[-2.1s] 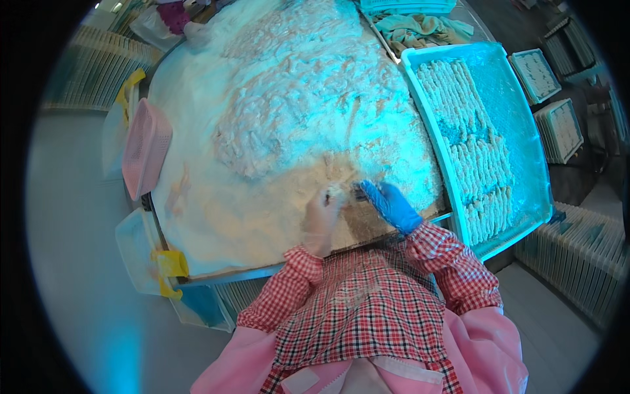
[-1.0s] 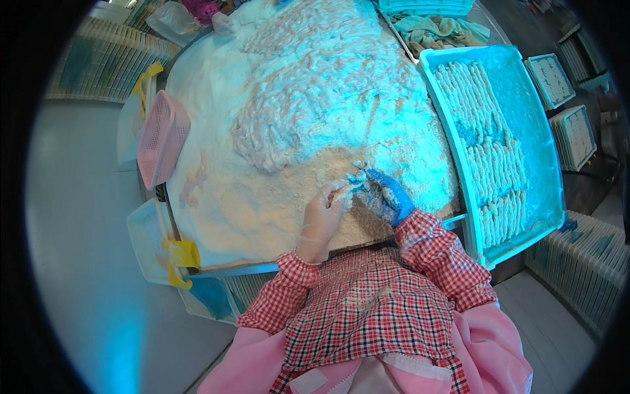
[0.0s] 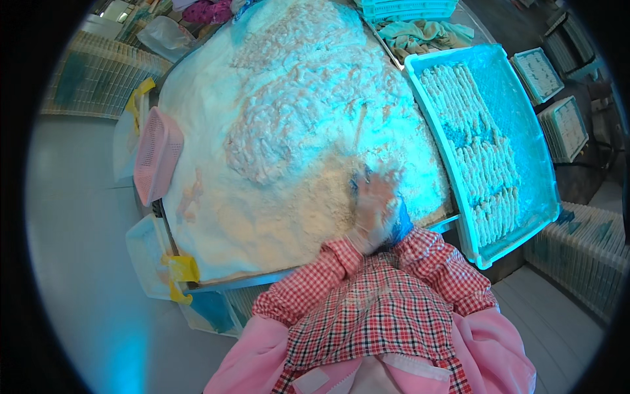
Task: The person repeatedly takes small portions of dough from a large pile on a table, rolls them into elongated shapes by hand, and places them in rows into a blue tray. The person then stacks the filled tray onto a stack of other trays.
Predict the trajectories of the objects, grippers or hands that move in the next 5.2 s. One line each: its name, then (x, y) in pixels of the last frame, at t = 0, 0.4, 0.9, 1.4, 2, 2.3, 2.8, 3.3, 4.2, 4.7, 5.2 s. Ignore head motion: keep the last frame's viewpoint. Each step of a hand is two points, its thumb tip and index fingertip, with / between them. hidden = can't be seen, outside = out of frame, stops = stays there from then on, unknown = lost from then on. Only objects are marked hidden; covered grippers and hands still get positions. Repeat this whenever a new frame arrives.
floured dough strip: (370, 186) (382, 179) (384, 184) (507, 156) hidden hidden hidden hidden hidden hidden hidden
floured dough strip: hidden hidden hidden hidden hidden hidden hidden hidden (269, 149) (328, 207) (336, 191)
left hand: (398, 197)/(398, 173) (379, 178)/(373, 149) (382, 184)/(375, 156) (349, 151)/(337, 131) (348, 171)/(342, 166) (303, 208)/(284, 197) (275, 165)/(267, 156) (311, 230)/(300, 210) (273, 150)/(272, 149) (309, 212)/(301, 202) (331, 220)/(329, 200)
right hand: (398, 188)/(388, 162) (402, 180)/(381, 168) (392, 177)/(373, 172) (532, 144)/(524, 144) (506, 143)/(502, 136) (366, 182)/(369, 151) (329, 203)/(326, 186) (373, 188)/(375, 154) (344, 186)/(337, 175) (362, 187)/(356, 165) (367, 225)/(353, 216)

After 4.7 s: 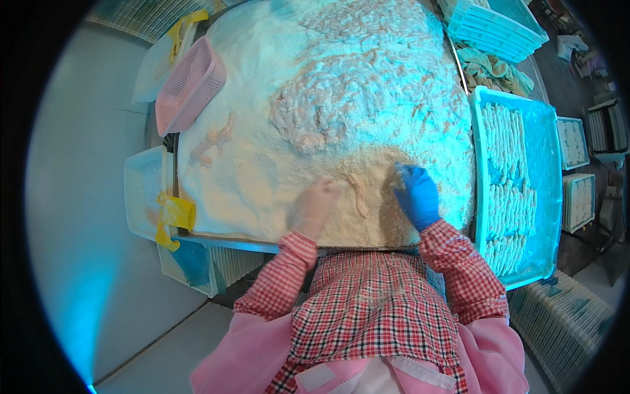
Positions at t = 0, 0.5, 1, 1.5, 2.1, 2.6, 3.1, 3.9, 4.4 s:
floured dough strip: (357, 195) (372, 182) (378, 191) (389, 182) (467, 219) (508, 242) hidden hidden hidden
floured dough strip: hidden hidden hidden hidden hidden hidden hidden (301, 113) (324, 180)
left hand: (338, 193)/(331, 181) (358, 209)/(361, 188) (373, 195)/(375, 187) (378, 203)/(377, 181) (407, 194)/(407, 166) (333, 208)/(334, 183) (370, 209)/(367, 178) (309, 118)/(303, 111) (335, 189)/(329, 175)
right hand: (397, 186)/(399, 163) (390, 224)/(379, 212) (413, 181)/(413, 172) (403, 176)/(390, 167) (405, 188)/(394, 173) (519, 240)/(510, 233) (529, 254)/(531, 246) (438, 194)/(439, 171) (371, 186)/(375, 158)

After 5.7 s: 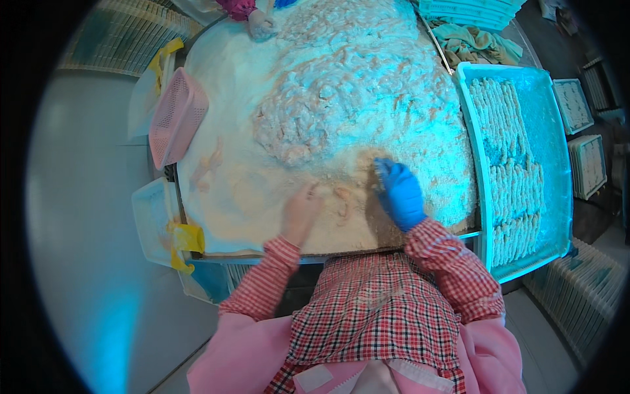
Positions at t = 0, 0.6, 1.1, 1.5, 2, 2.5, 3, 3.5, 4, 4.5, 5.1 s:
floured dough strip: (343, 203) (344, 186) (339, 173) (371, 184) (426, 156) (483, 126) (514, 109) hidden hidden hidden hidden
floured dough strip: hidden hidden hidden hidden hidden hidden hidden (354, 186) (354, 186) (354, 186) (342, 177)
left hand: (321, 201)/(317, 182) (338, 208)/(334, 185) (346, 193)/(341, 174) (370, 206)/(364, 184) (401, 184)/(394, 158) (362, 119)/(354, 100) (293, 125)/(298, 111) (322, 185)/(329, 172) (336, 186)/(332, 176) (336, 175)/(333, 167) (331, 195)/(335, 183)
right hand: (382, 187)/(375, 162) (376, 209)/(369, 194) (376, 214)/(372, 201) (381, 186)/(375, 180) (397, 179)/(386, 164) (491, 120)/(478, 119) (533, 100)/(522, 99) (470, 130)/(466, 108) (448, 152)/(448, 132) (438, 153)/(436, 139) (408, 177)/(405, 160)

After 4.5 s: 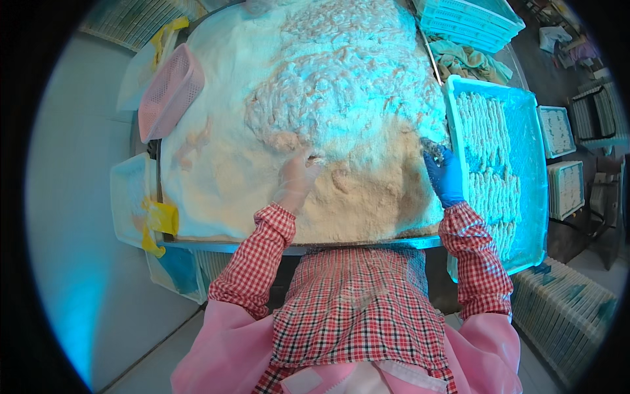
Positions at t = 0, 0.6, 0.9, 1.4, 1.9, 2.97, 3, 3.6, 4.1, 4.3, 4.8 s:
floured dough strip: (339, 180) (329, 167) (332, 190) (327, 188) (348, 183) (513, 193) (512, 193) hidden hidden hidden hidden
floured dough strip: hidden hidden hidden hidden hidden hidden hidden (330, 170) (349, 173) (348, 181) (333, 198)
left hand: (323, 165)/(320, 157) (315, 183)/(321, 171) (320, 197)/(317, 178) (328, 189)/(328, 171) (368, 199)/(364, 172) (315, 87)/(325, 77) (315, 87)/(325, 78) (326, 177)/(320, 161) (335, 185)/(336, 172) (347, 186)/(342, 179) (328, 206)/(325, 191)
right hand: (423, 155)/(422, 141) (393, 172)/(392, 156) (355, 194)/(360, 167) (359, 205)/(359, 192) (358, 183)/(341, 178) (536, 189)/(524, 184) (536, 192)/(524, 187) (440, 166)/(440, 150) (399, 178)/(397, 169) (400, 179)/(401, 165) (372, 215)/(361, 199)

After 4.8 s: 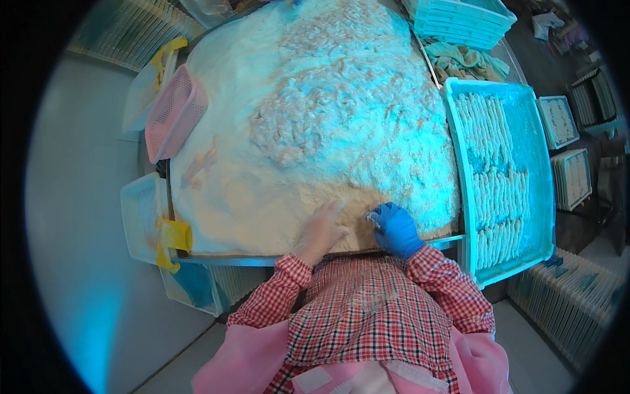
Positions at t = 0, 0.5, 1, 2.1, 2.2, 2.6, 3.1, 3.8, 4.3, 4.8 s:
floured dough strip: (344, 208) (361, 201) (367, 199) (529, 234) (519, 234) hidden hidden hidden hidden hidden
floured dough strip: hidden hidden hidden hidden hidden hidden (327, 161) (317, 181) (346, 171) (361, 193)
left hand: (339, 216)/(336, 202) (358, 211)/(353, 190) (342, 196)/(330, 174) (285, 126)/(293, 116) (284, 125)/(291, 118) (301, 179)/(308, 172) (326, 201)/(323, 189) (327, 194)/(321, 178) (353, 181)/(348, 166) (359, 214)/(357, 196)
right hand: (383, 222)/(371, 207) (379, 197)/(370, 195) (380, 192)/(366, 192) (533, 232)/(528, 224) (536, 229)/(527, 222) (527, 227)/(529, 222) (353, 182)/(354, 169) (385, 206)/(377, 197) (382, 210)/(371, 188) (374, 194)/(371, 188)

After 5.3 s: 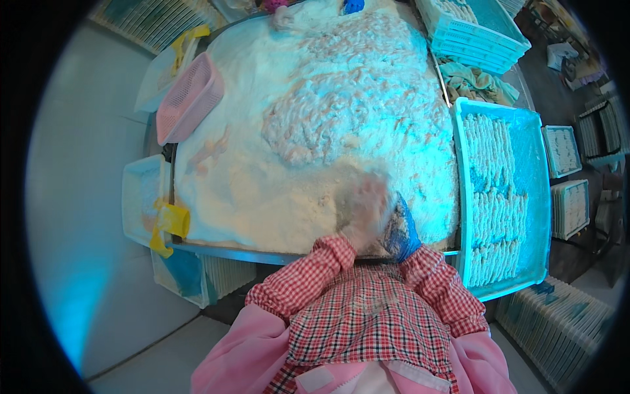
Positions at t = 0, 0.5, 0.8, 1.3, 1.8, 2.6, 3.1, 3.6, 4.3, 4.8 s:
floured dough strip: (390, 205) (523, 155) (512, 144) (506, 146) hidden hidden hidden hidden hidden hidden
floured dough strip: hidden hidden hidden (346, 104) (352, 181) (368, 206) (350, 209) (383, 210) (380, 204) (378, 199)
left hand: (391, 195)/(382, 167) (345, 105)/(346, 92) (341, 102)/(350, 94) (347, 105)/(349, 99) (347, 193)/(342, 176) (364, 215)/(359, 201) (350, 208)/(342, 193) (383, 207)/(378, 190) (349, 212)/(344, 202) (373, 210)/(370, 197)
right hand: (387, 197)/(374, 190) (528, 149)/(515, 152) (525, 132)/(517, 135) (531, 142)/(520, 144) (430, 185)/(437, 162) (427, 197)/(432, 188) (422, 182)/(420, 175) (446, 196)/(448, 190) (383, 191)/(383, 182) (398, 191)/(386, 186)

